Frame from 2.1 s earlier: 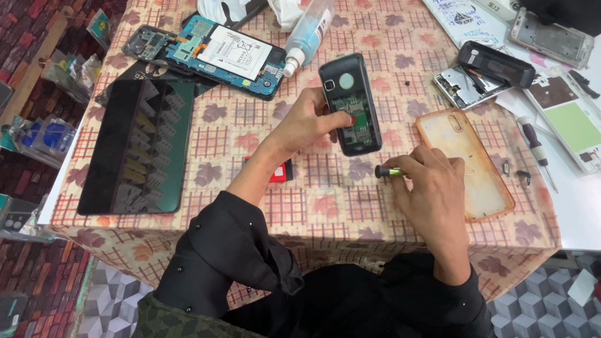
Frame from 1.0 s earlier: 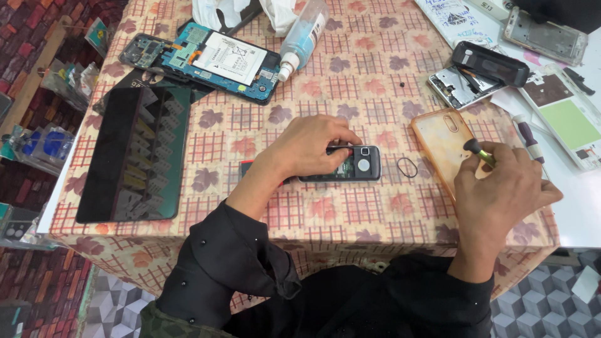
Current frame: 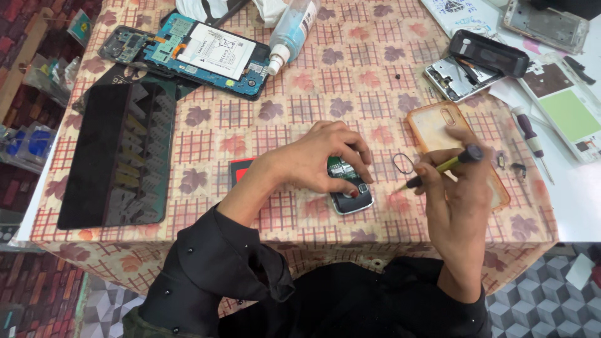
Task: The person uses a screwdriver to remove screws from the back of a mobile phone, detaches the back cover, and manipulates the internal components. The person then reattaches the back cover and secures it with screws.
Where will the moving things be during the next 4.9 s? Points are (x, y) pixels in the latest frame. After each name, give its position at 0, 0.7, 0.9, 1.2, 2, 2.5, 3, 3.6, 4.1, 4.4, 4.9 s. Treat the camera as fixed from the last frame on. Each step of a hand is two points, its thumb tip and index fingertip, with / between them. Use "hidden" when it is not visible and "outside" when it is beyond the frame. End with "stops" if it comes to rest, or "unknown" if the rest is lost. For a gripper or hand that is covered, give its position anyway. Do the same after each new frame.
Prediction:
green and black screwdriver: (439, 169) (418, 178) (420, 181) (418, 180) (396, 173) (412, 176) (397, 188) (423, 193) (337, 296) (335, 323) (344, 297)
right hand: (423, 165)/(446, 136) (402, 180)/(461, 159) (403, 184)/(467, 167) (399, 186)/(453, 161) (386, 194)/(424, 149) (390, 191)/(454, 154) (381, 214)/(417, 166) (405, 186)/(430, 159) (392, 253)/(393, 273) (333, 297)/(326, 289) (380, 328)/(359, 309)

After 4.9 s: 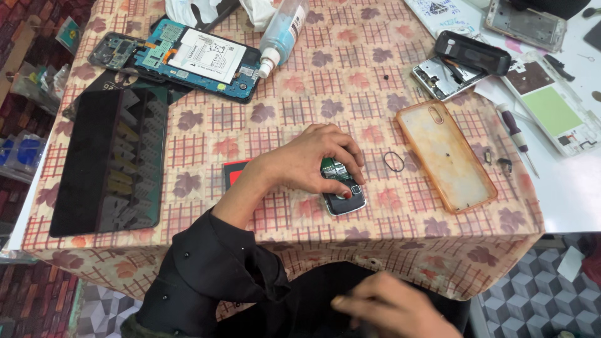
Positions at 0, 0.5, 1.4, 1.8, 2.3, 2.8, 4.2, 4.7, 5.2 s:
green and black screwdriver: (339, 295) (355, 242) (371, 234) (388, 206) (416, 192) (409, 192) (403, 178) (411, 181) (425, 177)
left hand: (344, 199)/(357, 184) (344, 198)/(358, 184) (342, 198)/(358, 183) (344, 199)/(358, 183) (343, 199)/(357, 184) (343, 199)/(357, 184) (340, 201)/(355, 184) (323, 226)/(357, 189) (329, 224)/(357, 184)
right hand: (374, 323)/(353, 305) (383, 219)/(370, 208) (364, 240)/(369, 209) (390, 215)/(393, 194) (408, 200)/(463, 180) (401, 198)/(454, 178) (387, 189)/(438, 158) (397, 194)/(447, 164) (412, 185)/(475, 161)

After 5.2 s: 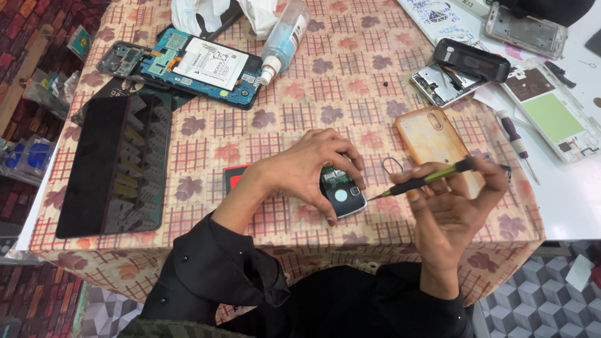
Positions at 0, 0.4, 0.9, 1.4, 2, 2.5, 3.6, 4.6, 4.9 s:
green and black screwdriver: (423, 180) (438, 173) (437, 172) (434, 160) (365, 181) (368, 177) (366, 231) (364, 232) (369, 228)
small black phone body (housing): (340, 188) (345, 151) (337, 142) (340, 126) (339, 111) (326, 122) (358, 166) (363, 159) (363, 161)
left hand: (329, 227)/(357, 188) (348, 191)/(367, 158) (362, 159)/(363, 156) (352, 140)/(348, 121) (346, 118)/(337, 100) (331, 96)/(321, 91) (357, 135)/(371, 124) (368, 155)/(371, 107) (369, 159)/(377, 108)
right hand: (411, 189)/(473, 165) (428, 180)/(494, 156) (426, 180)/(492, 155) (414, 180)/(460, 150) (365, 190)/(370, 183) (372, 188)/(378, 180) (347, 213)/(365, 182) (353, 211)/(365, 190) (352, 213)/(379, 160)

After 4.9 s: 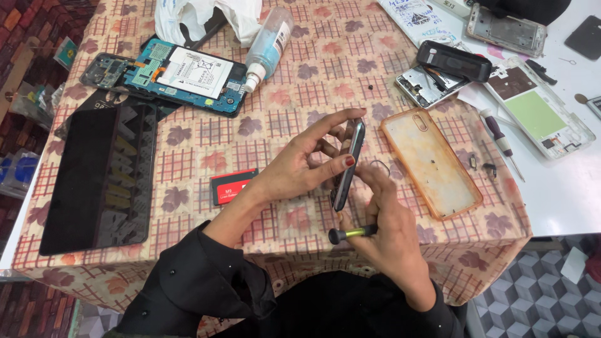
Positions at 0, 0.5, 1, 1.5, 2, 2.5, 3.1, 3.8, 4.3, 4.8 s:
green and black screwdriver: (358, 232) (351, 229) (356, 218) (358, 215) (357, 216) (346, 223) hidden hidden hidden (352, 224)
small black phone body (housing): (348, 166) (352, 168) (346, 155) (350, 158) (347, 165) (354, 172) (369, 179) (378, 184) stops
left hand: (353, 164)/(360, 113) (354, 193)/(364, 118) (349, 190)/(352, 106) (352, 195)/(357, 111) (346, 176)/(351, 124) (336, 182)/(355, 148) (356, 186)/(353, 176) (373, 206)/(366, 180) (375, 195)/(370, 178) (354, 179)/(351, 167)
right hand: (341, 218)/(365, 164) (339, 222)/(376, 140) (342, 212)/(353, 188) (350, 211)/(353, 185) (339, 207)/(373, 150) (338, 210)/(362, 163) (348, 207)/(402, 165) (352, 203)/(386, 173) (351, 206)/(397, 172) (346, 212)/(400, 171)

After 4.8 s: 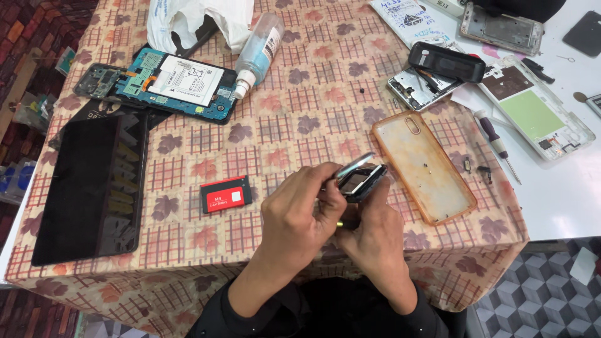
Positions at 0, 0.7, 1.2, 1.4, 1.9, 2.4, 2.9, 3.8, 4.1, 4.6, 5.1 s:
green and black screwdriver: (342, 224) (344, 222) (360, 221) (357, 222) (358, 223) (371, 227) (389, 228) (387, 232) (373, 226) (417, 203) (409, 199)
small black phone body (housing): (362, 183) (360, 184) (368, 182) (368, 180) (366, 181) (381, 185) (385, 184) (381, 186) (332, 194) (362, 172) (360, 158)
silver phone front cover with keypad: (351, 168) (313, 159) (303, 174) stops
green phone circuit board with screen: hidden hidden hidden hidden hidden (353, 176) (321, 136) (301, 125) (301, 126) (295, 125) (287, 118)
left hand: (337, 180)/(333, 168) (288, 160)/(289, 147) (331, 158)/(323, 121) (368, 217)/(382, 141) (367, 203)/(381, 151) (352, 192)/(367, 146) (309, 102)/(342, 106) (294, 94)/(308, 91) (296, 95)/(310, 93) (297, 94)/(301, 91) (279, 87)/(286, 83)
right hand: (336, 213)/(387, 170) (331, 209)/(351, 178) (339, 212)/(365, 160) (340, 216)/(365, 163) (340, 214)/(365, 163) (347, 215)/(361, 179) (355, 211)/(375, 159) (351, 215)/(373, 163) (348, 208)/(354, 186) (376, 184)/(394, 155) (371, 185)/(382, 149)

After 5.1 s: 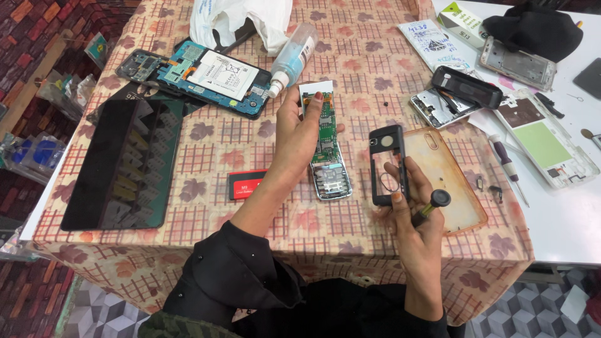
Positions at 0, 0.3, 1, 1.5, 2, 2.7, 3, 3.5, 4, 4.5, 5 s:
green and black screwdriver: (429, 208) (424, 202) (397, 159) (383, 148) (392, 166) stops
small black phone body (housing): (389, 165) (359, 162) stops
green phone circuit board with screen: (321, 122) (320, 122) (333, 124) (351, 139) (330, 156) (319, 168) (320, 168) (317, 169) (320, 169) stops
left hand: (319, 93)/(324, 90) (320, 91)/(324, 93) (328, 98)/(329, 89) (342, 110)/(334, 99) (313, 116)/(306, 124) (301, 137)/(306, 132) stops
right hand: (397, 191)/(408, 160) (393, 192)/(402, 163) (398, 201)/(425, 155) (353, 195)/(375, 153) (349, 188)/(337, 165) (318, 211)/(320, 180) (313, 209)/(317, 182) (312, 208)/(310, 184) (314, 207)/(317, 185) (316, 207)/(317, 187) (320, 200)/(325, 179)

